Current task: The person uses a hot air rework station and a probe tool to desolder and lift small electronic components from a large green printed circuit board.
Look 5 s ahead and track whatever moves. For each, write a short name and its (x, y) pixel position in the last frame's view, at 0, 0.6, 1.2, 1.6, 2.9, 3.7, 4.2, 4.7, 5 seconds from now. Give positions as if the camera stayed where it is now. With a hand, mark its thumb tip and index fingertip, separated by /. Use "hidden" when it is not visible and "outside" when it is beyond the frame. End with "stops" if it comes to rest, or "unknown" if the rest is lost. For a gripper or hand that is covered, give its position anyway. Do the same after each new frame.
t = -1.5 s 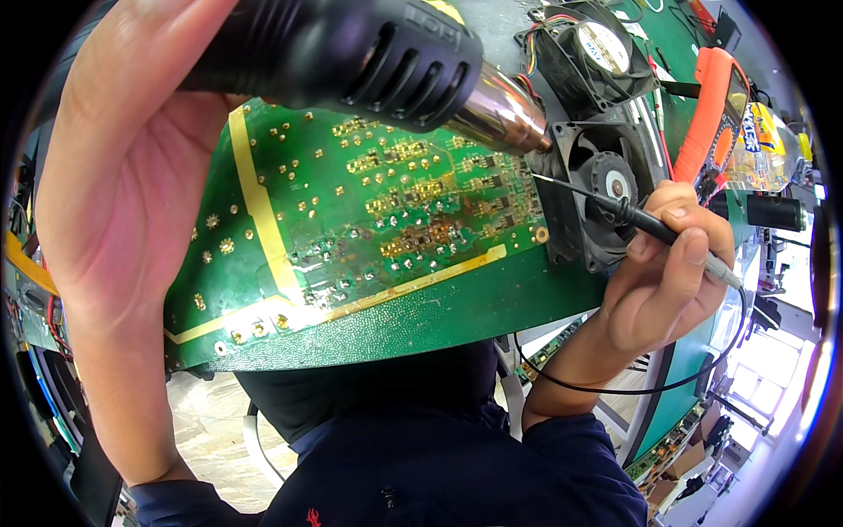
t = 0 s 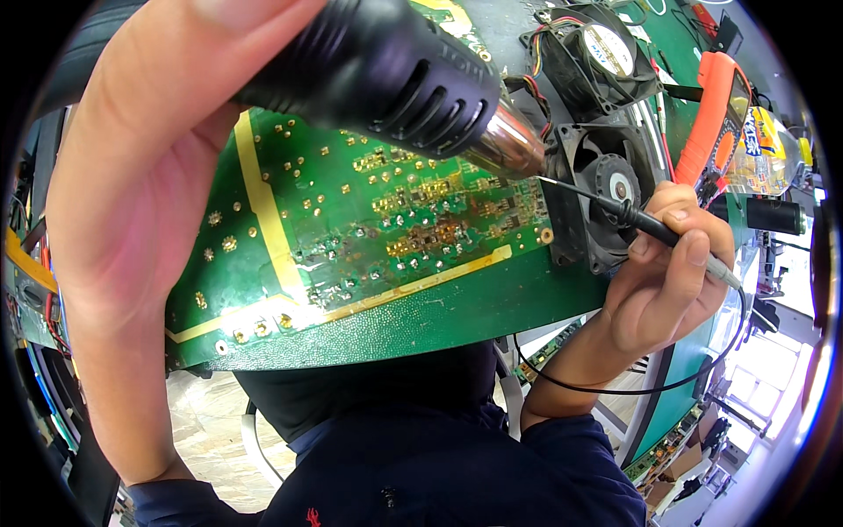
right hand: (702, 238)/(675, 212) (704, 237)/(677, 212) (700, 240)/(673, 214) (698, 241)/(674, 216) (701, 252)/(672, 213) (703, 254)/(676, 214) (701, 253)/(671, 217) (705, 255)/(675, 215) (709, 252)/(678, 221)

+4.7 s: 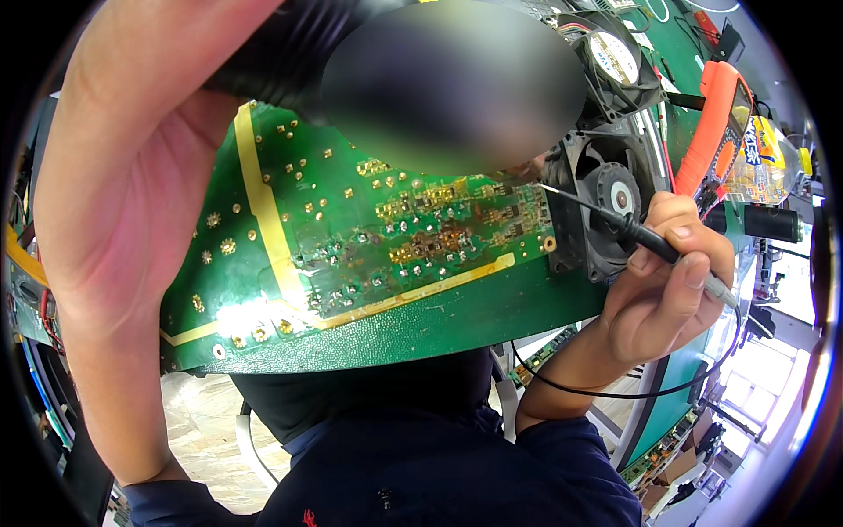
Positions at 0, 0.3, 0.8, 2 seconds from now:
black and grey test probe with cable: (643, 236) (644, 234) (640, 238) (655, 222)

